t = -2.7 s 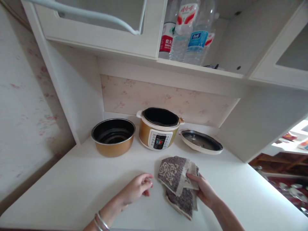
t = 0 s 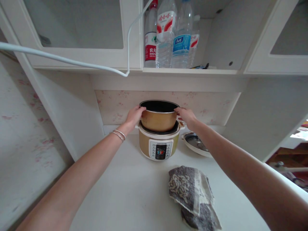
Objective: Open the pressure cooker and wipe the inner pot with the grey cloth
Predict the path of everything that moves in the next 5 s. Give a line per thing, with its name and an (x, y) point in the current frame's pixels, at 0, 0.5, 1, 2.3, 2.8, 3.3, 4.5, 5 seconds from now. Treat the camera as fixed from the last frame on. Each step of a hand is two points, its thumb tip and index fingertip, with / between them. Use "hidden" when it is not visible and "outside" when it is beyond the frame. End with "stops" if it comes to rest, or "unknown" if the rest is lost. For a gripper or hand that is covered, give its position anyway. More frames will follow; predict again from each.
gold inner pot with black interior: (159, 116) (159, 123) (160, 124) (160, 124) (160, 124) (160, 124) (160, 124) hidden
white and brown cooker lid: (196, 144) (196, 144) (196, 144) hidden (208, 137) hidden (169, 120) (157, 122)
left hand: (146, 109)/(146, 110) (146, 123)/(146, 123) (142, 126)/(142, 123) (141, 162)/(142, 160) (141, 162)/(142, 160) (140, 163)/(142, 161) (141, 165)/(143, 164) (141, 163)/(143, 165)
right hand: (175, 109)/(174, 111) (174, 123)/(175, 126) (187, 130)/(184, 130) unknown

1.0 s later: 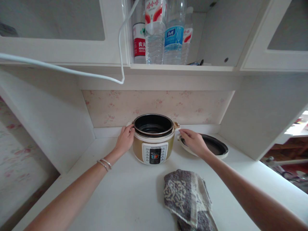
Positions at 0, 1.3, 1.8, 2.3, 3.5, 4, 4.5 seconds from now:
white and brown cooker lid: (207, 146) hidden (204, 137) hidden (162, 122) (150, 123) (151, 124)
left hand: (133, 128)/(134, 125) (133, 168)/(135, 166) (133, 168)/(135, 166) (133, 169)/(135, 167) (133, 171)/(136, 170) stops

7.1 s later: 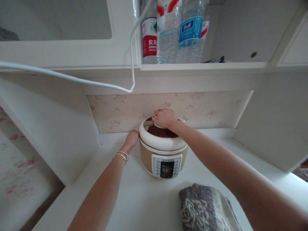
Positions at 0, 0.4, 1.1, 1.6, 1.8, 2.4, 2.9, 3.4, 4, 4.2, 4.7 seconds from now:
grey patterned cloth: (207, 209) (207, 209) (215, 217) (199, 204) (170, 173) (162, 131) (184, 119) (154, 110) (144, 128) (170, 134) (177, 113)
right hand: (153, 116)/(156, 116) (187, 138)/(183, 135) (226, 179)/(221, 182) (224, 179)/(218, 181) (221, 178)/(215, 180) (217, 180)/(212, 182) (218, 180)/(213, 183) (218, 180)/(213, 183) (213, 181)/(209, 182) stops

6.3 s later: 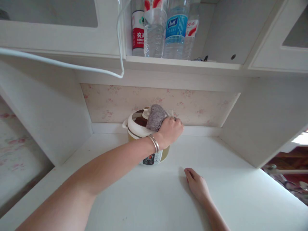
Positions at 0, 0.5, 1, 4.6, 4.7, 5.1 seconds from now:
grey patterned cloth: (159, 118) (152, 118) (132, 115) (257, 211) stops
gold and white pressure cooker body: (149, 147) (149, 147) (149, 147) (182, 145) (184, 146) (198, 145)
left hand: (178, 127)/(178, 128) (167, 132)/(173, 132) (127, 120)/(131, 117) (172, 152)/(162, 141) (175, 152)/(165, 141) (190, 153)/(180, 141)
right hand: (186, 170)/(184, 172) (187, 171)/(184, 172) (186, 172)/(183, 172) (212, 202)/(212, 201) (196, 195)/(195, 191) (187, 194)/(185, 187)

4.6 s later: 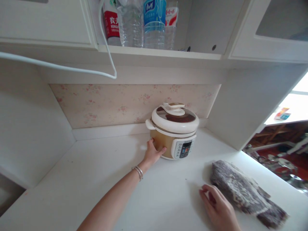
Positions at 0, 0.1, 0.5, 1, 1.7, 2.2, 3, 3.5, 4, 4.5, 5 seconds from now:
gold and white pressure cooker body: (173, 141) (176, 142) (189, 139) (192, 140) stops
left hand: (165, 149)/(154, 140) (167, 149)/(157, 140) (182, 148)/(171, 138) unknown
right hand: (206, 194)/(206, 192) (191, 190)/(190, 186) (183, 189)/(180, 183) (184, 190)/(182, 187) (163, 187)/(162, 187) (146, 181)/(150, 193) (146, 181)/(149, 193) stops

